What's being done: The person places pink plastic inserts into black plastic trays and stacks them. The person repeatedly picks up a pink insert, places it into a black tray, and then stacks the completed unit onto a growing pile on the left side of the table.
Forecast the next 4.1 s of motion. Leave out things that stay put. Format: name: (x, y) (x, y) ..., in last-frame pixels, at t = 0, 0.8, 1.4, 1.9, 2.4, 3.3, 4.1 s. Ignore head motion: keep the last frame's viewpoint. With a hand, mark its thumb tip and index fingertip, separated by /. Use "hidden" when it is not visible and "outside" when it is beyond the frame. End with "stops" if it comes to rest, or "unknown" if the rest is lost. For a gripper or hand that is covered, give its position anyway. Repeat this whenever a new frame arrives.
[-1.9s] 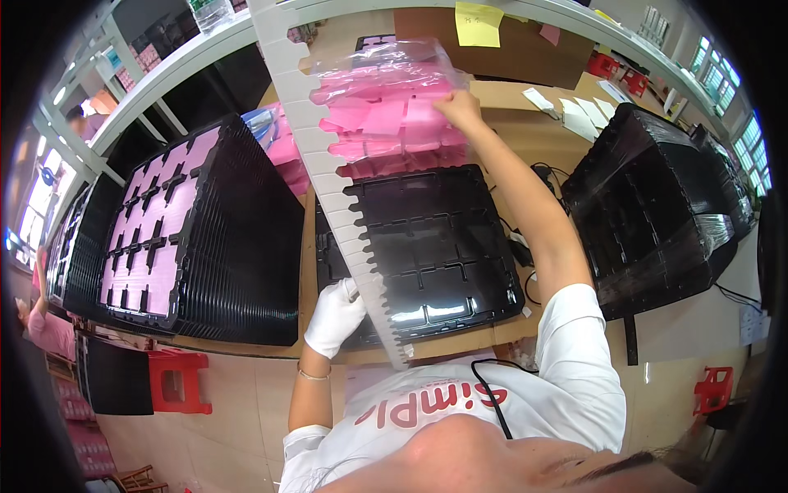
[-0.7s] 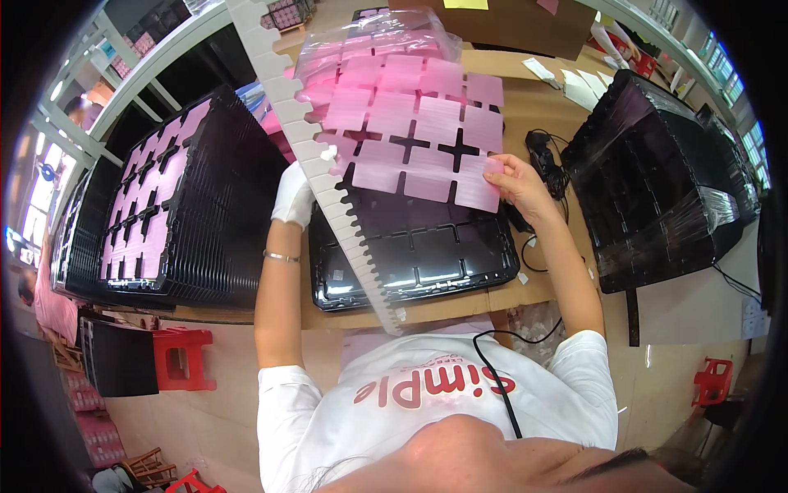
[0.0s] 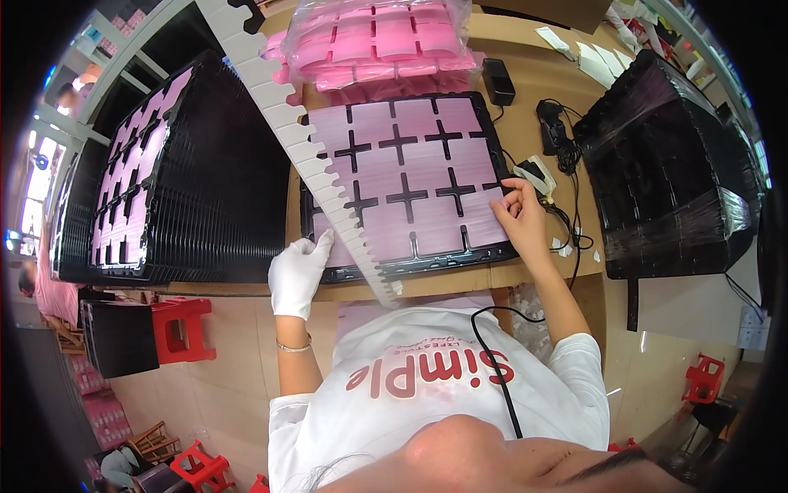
pink plastic insert sheet: (403, 175) (403, 174) (407, 177) (409, 157) (136, 130) (129, 177) (129, 177)
black plastic tray: (403, 184) (403, 184) (403, 184) (400, 181) (139, 144) (133, 183) (133, 183)
long white strip of adhesive tabs: (308, 158) (308, 158) (308, 158) (308, 158) (308, 158) (308, 158) (259, 193)
left hand: (330, 237)/(314, 265) (345, 153)/(333, 131) (321, 265)/(325, 253) (312, 234)/(305, 217) (56, 235)/(58, 230) (366, 271)/(342, 242) (333, 236)/(335, 236)
right hand: (492, 204)/(504, 186) (450, 134)/(449, 114) (520, 254)/(510, 231) (525, 227)/(531, 189) (547, 234)/(545, 194) (419, 240)/(412, 214) (370, 271)/(375, 264)

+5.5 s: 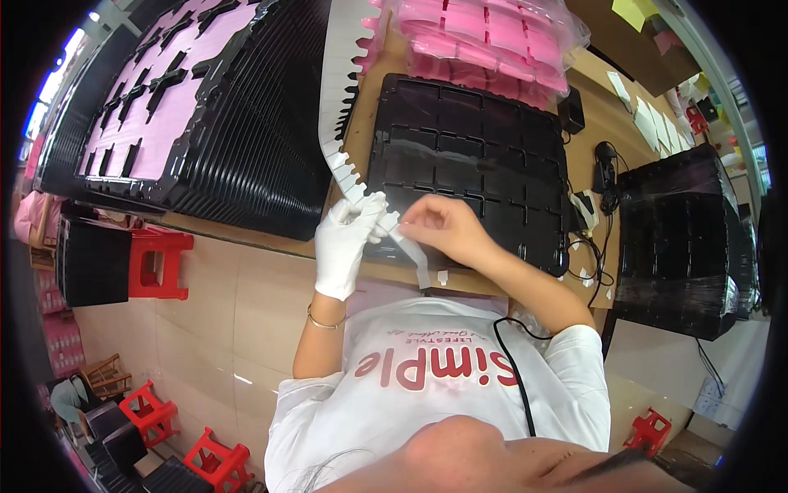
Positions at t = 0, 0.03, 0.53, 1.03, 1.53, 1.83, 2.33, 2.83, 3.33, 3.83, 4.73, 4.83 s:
long white strip of adhesive tabs: (330, 136) (329, 138) (309, 151) (307, 155) (378, 131) (373, 89) (379, 84) (424, 113) (446, 121) (456, 116) (467, 124) (465, 125)
left hand: (377, 202)/(378, 200) (377, 203)/(379, 201) (356, 221)/(357, 218) (358, 222)/(358, 217) (409, 211)/(408, 207) (412, 199)/(410, 205) (411, 208)/(409, 207) (447, 215)/(443, 214) (469, 214)/(463, 215) (461, 219)/(456, 220) stops
right hand: (411, 220)/(409, 216) (405, 232)/(407, 228) (398, 219)/(403, 214) (411, 238)/(410, 233) (430, 242)/(429, 235) (526, 140)/(529, 139) (535, 128)/(541, 128) (523, 204)/(511, 199) (487, 269)/(491, 264) (542, 241)/(546, 239) stops

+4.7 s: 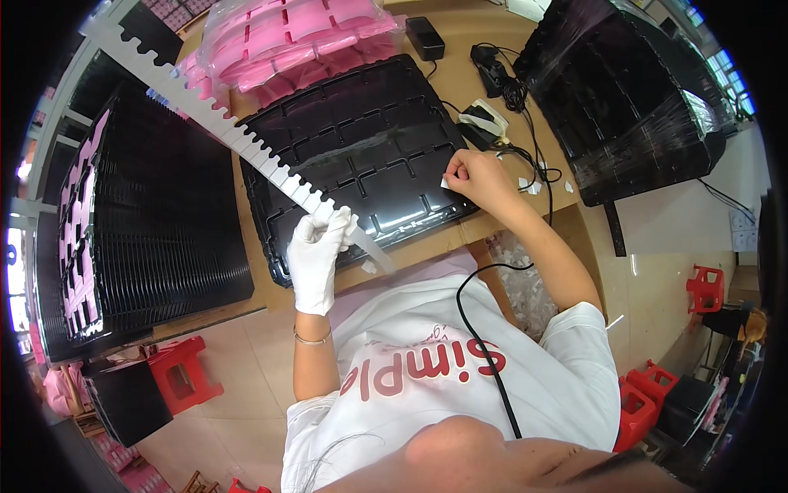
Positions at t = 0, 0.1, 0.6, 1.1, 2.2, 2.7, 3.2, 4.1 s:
pink plastic insert sheet: hidden hidden hidden hidden (273, 35) (312, 52) (317, 53) (311, 57)
long white strip of adhesive tabs: (246, 145) (246, 147) (235, 172) (244, 174) stops
left hand: (343, 212)/(341, 216) (343, 213)/(340, 216) (351, 273)/(345, 264) (251, 203)/(255, 214) (204, 74)/(229, 55) (245, 101)/(248, 102) (254, 115)/(258, 110) (251, 118)/(257, 115)
right hand: (451, 179)/(456, 176) (450, 180)/(456, 176) (566, 239)/(567, 237) (476, 125)/(479, 118) outside (380, 129)/(377, 127) (357, 242)/(347, 230) (419, 247)/(428, 243)

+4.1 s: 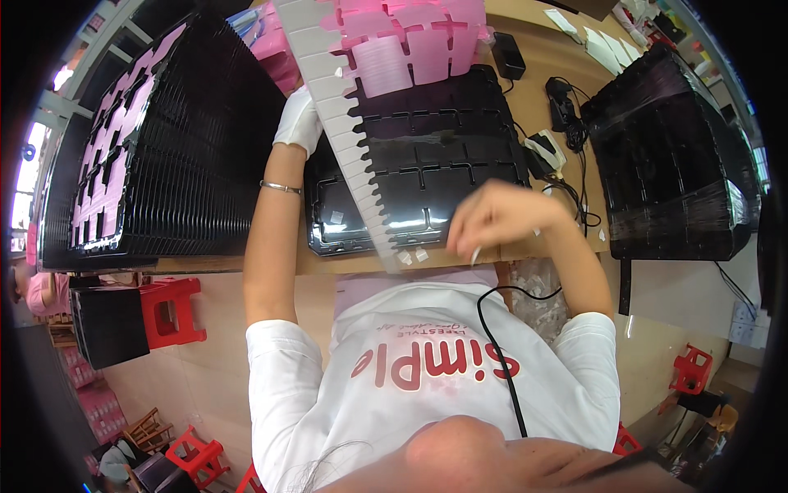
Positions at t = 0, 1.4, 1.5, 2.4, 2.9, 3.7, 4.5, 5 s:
black plastic tray: (416, 158) (416, 158) (416, 158) (416, 158) (416, 158) (416, 158) (406, 138) (125, 124)
pink plastic insert sheet: (406, 39) (421, 112) (419, 113) (417, 144) (411, 145) (418, 141) (409, 130) (121, 114)
left hand: (331, 78)/(336, 77) (339, 150)/(346, 153) (336, 155)/(342, 158) (337, 195)/(311, 208) (362, 120)/(346, 96) (354, 206)/(363, 182) (316, 187)/(291, 168) (36, 221)/(35, 212)
right hand: (466, 252)/(473, 250) (504, 213)/(490, 200) (507, 219)/(499, 209) (514, 191)/(517, 191) (462, 106)/(460, 82) (503, 202)/(490, 181) (541, 199)/(546, 158) (548, 196)/(541, 159)

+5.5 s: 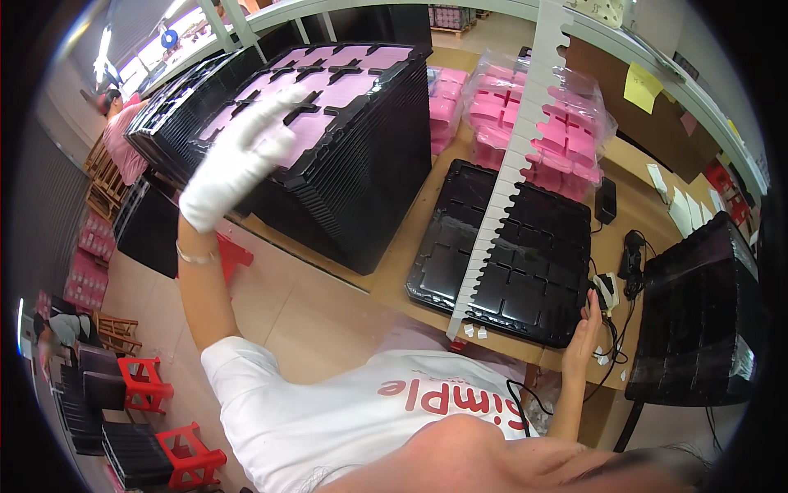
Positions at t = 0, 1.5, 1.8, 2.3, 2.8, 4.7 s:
long white strip of adhesive tabs: (515, 163) (515, 163) (515, 163) (515, 163) (515, 163) (431, 183)
left hand: (293, 131)/(298, 96) (432, 260)/(453, 241) (423, 248)/(452, 243) (399, 252)/(438, 244) (403, 262)/(444, 252) (421, 249)/(420, 252)
right hand: (586, 318)/(593, 291) (618, 414)/(553, 465) (681, 326)/(678, 428) (440, 386)/(337, 470) (359, 403)/(319, 444) (466, 191)/(466, 189)

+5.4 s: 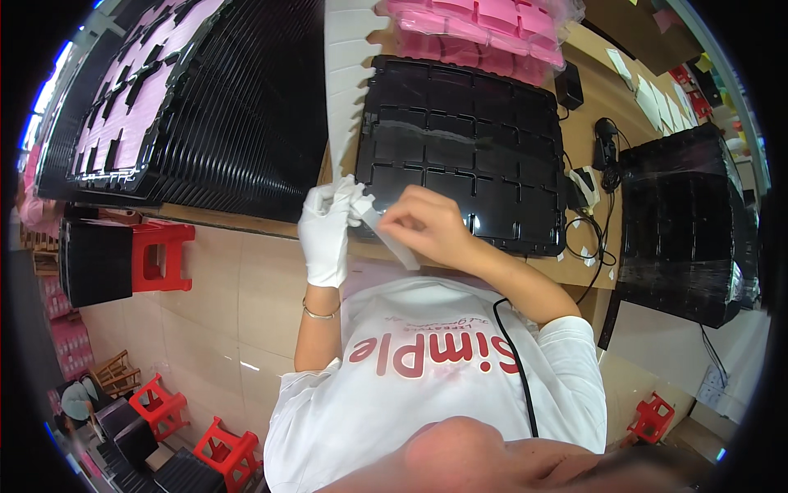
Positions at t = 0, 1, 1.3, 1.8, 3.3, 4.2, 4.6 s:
long white strip of adhesive tabs: (342, 129) (420, 129) (424, 115) (412, 70) (474, 119) (470, 102) (475, 107)
left hand: (347, 183)/(349, 183) (366, 190)/(367, 190) (387, 182)/(387, 183) (391, 181)/(388, 185) (444, 201)/(440, 191) (457, 204)/(455, 202) (451, 207)/(446, 211)
right hand: (386, 223)/(389, 216) (404, 202)/(399, 194) (412, 219)/(415, 214) (531, 106)/(535, 105) (457, 214)/(454, 204) (537, 219)/(543, 220) (531, 258)/(537, 259)

